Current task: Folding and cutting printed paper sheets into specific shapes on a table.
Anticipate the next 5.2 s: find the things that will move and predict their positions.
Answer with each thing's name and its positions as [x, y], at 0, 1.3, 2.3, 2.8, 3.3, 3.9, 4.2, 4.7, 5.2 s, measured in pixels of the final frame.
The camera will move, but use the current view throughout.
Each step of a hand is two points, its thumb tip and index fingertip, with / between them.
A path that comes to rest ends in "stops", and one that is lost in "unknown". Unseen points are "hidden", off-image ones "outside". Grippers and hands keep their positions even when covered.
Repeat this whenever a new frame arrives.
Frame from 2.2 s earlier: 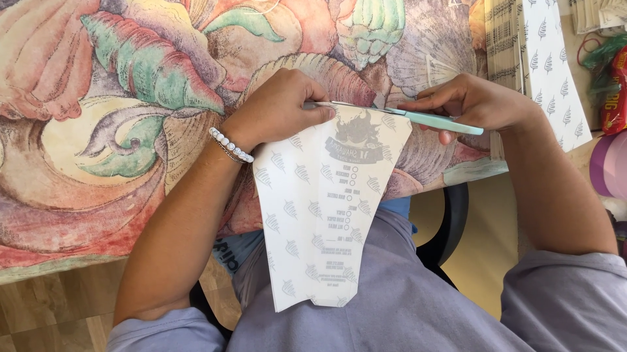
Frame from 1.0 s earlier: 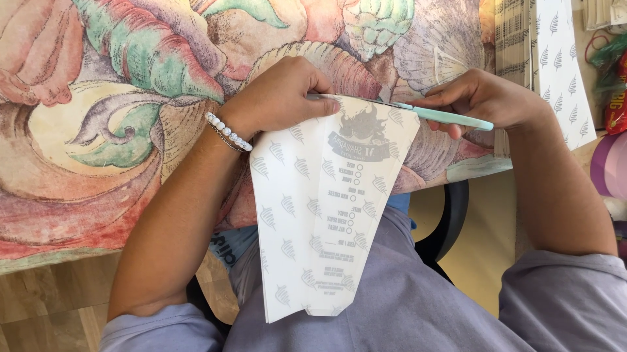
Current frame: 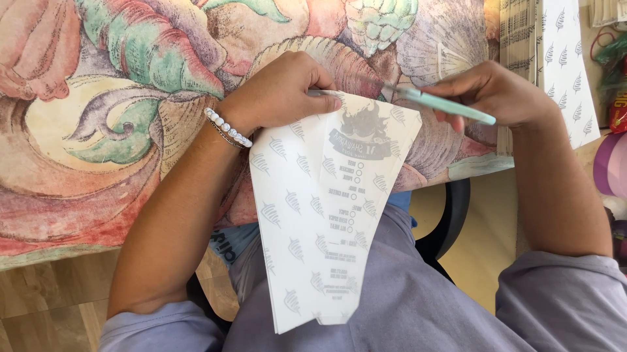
teal scissors: [431, 101] [417, 109] [415, 108] [416, 109] [444, 35] [462, 15] stops
white printed paper sheets: [325, 196] [318, 204] [321, 197] [321, 202] [352, 145] [365, 58] [364, 75] [365, 75] [369, 65]
left hand: [338, 103]/[310, 110] [340, 113]/[320, 120] [338, 109]/[305, 110] [338, 108]/[311, 115] [334, 68]/[311, 77] [250, 78]/[259, 84] [282, 83]/[288, 94] [260, 93]/[262, 81] [274, 83]/[263, 82]
right hand: [447, 124]/[419, 96] [435, 143]/[401, 100] [434, 140]/[404, 101] [433, 137]/[406, 102] [445, 54]/[449, 31] [430, 70]/[440, 56] [429, 73]/[440, 71] [405, 85]/[429, 71] [470, 81]/[526, 14]

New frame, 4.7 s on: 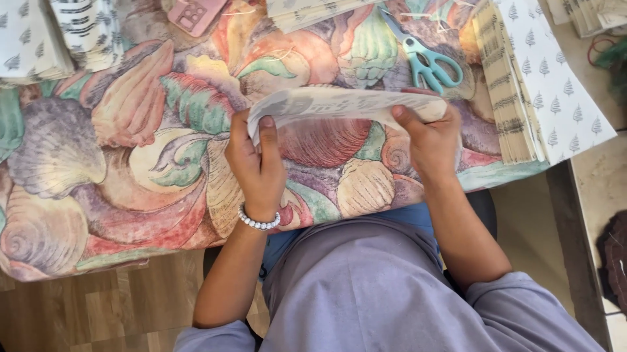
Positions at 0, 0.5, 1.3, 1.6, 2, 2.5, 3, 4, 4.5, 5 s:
white printed paper sheets: [343, 103] [343, 95] [345, 151] [341, 165] [337, 154] [337, 173] [334, 179] [339, 152] [332, 153] [333, 144]
left hand: [262, 121]/[265, 114] [272, 115]/[268, 116] [278, 156]/[278, 143] [288, 113]/[278, 85] [284, 111]/[284, 113] [278, 128]/[282, 125] [278, 132]/[283, 128] [285, 118]/[272, 97] [282, 125]/[285, 129] [272, 125]/[275, 119]
right hand: [385, 108]/[403, 95] [417, 95]/[456, 40] [372, 88]/[373, 86] [338, 103]/[340, 101] [339, 103]/[341, 102] [342, 118]/[346, 119] [336, 163]/[314, 166] [340, 112]/[335, 115] [363, 113]/[359, 87] [406, 101]/[418, 68]

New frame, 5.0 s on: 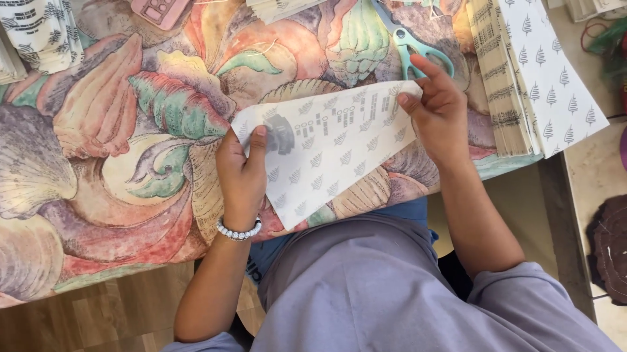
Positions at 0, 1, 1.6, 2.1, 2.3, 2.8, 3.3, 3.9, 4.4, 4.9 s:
white printed paper sheets: [325, 145] [324, 152] [317, 160] [318, 161] [317, 162] [316, 163] [324, 153] [312, 147] [325, 94] [326, 103]
left hand: [260, 129]/[263, 121] [260, 130]/[261, 126] [265, 132]/[265, 123] [264, 133]/[263, 122] [258, 131]/[261, 120] [255, 127]/[246, 113] [258, 106]/[256, 107] [273, 131]/[249, 93] [247, 137]/[245, 128] [264, 147]/[261, 136]
right hand: [400, 97]/[413, 60] [395, 102]/[405, 74] [303, 103]/[289, 99] [299, 105]/[291, 97] [298, 105]/[291, 101] [292, 104]/[291, 106] [291, 100]/[286, 100] [302, 88]/[300, 91] [385, 102]/[410, 39] [370, 109]/[385, 72]

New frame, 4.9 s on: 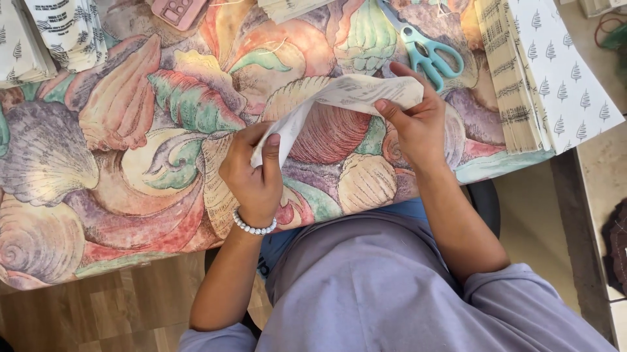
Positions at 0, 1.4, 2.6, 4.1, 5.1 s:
white printed paper sheets: [333, 96] [304, 119] [323, 146] [322, 148] [324, 162]
left hand: [272, 136]/[269, 127] [267, 143]/[262, 128] [251, 104]/[262, 105] [207, 102]/[218, 100] [296, 141]/[286, 106]
right hand: [377, 102]/[392, 67] [326, 69]/[328, 73] [309, 98]/[309, 104] [304, 118]/[287, 112] [310, 110]/[305, 117]

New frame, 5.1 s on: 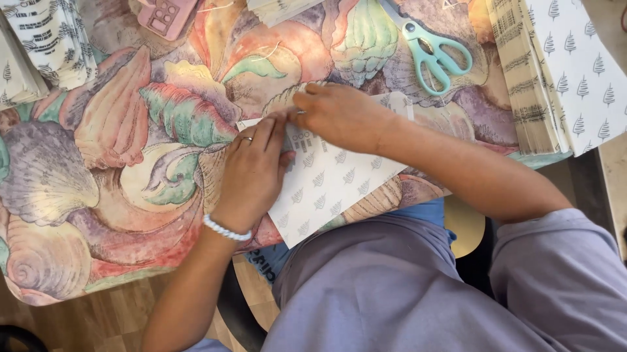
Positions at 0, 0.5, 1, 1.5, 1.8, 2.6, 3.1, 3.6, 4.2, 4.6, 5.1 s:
white printed paper sheets: [325, 171] [332, 160] [326, 163] [329, 161] [330, 163] [334, 158] [328, 163] [324, 162] [328, 164] [325, 172] [339, 153]
left hand: [296, 151]/[283, 115] [298, 147]/[285, 114] [294, 151]/[294, 110] [292, 151]/[292, 113] [297, 153]/[313, 105] [295, 152]/[302, 108] [298, 151]/[301, 111] [283, 150]/[287, 113] [286, 148]/[291, 113] [282, 146]/[289, 116] [338, 147]/[316, 108]
right hand: [309, 117]/[304, 124] [414, 92]/[371, 101] [395, 110]/[354, 104] [388, 111]/[343, 104] [383, 108]/[331, 105] [387, 110]/[396, 117] [351, 106]/[342, 103] [378, 115]/[378, 110] [407, 107]/[408, 107] [326, 127]/[322, 118] [390, 103]/[395, 105]

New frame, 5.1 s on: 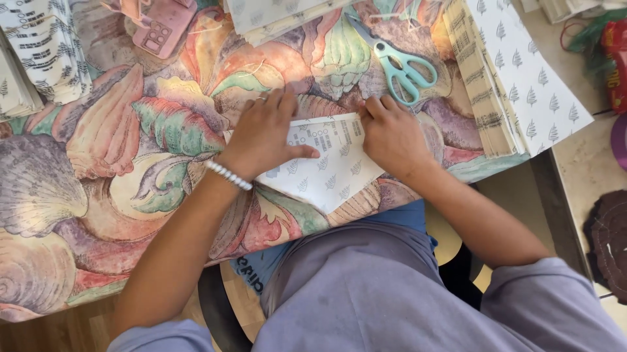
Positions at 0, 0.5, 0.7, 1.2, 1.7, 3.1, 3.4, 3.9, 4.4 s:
white printed paper sheets: [318, 161] [336, 112] [290, 77] [310, 97] [322, 130] [313, 126] [322, 130] stops
left hand: [317, 155]/[295, 120] [297, 124]/[282, 129] [256, 118]/[246, 132] [225, 188]/[218, 129] [248, 126]/[238, 104] [226, 153]/[232, 143] [254, 183]/[262, 176] [252, 184]/[257, 183] [253, 186]/[255, 185]
right hand: [362, 114]/[369, 117] [389, 97]/[376, 54] [326, 97]/[336, 88] [350, 84]/[396, 73] [316, 111]/[326, 106] [284, 200]/[276, 183] [283, 199]/[276, 184] [282, 169]/[280, 167] [283, 171]/[284, 170]

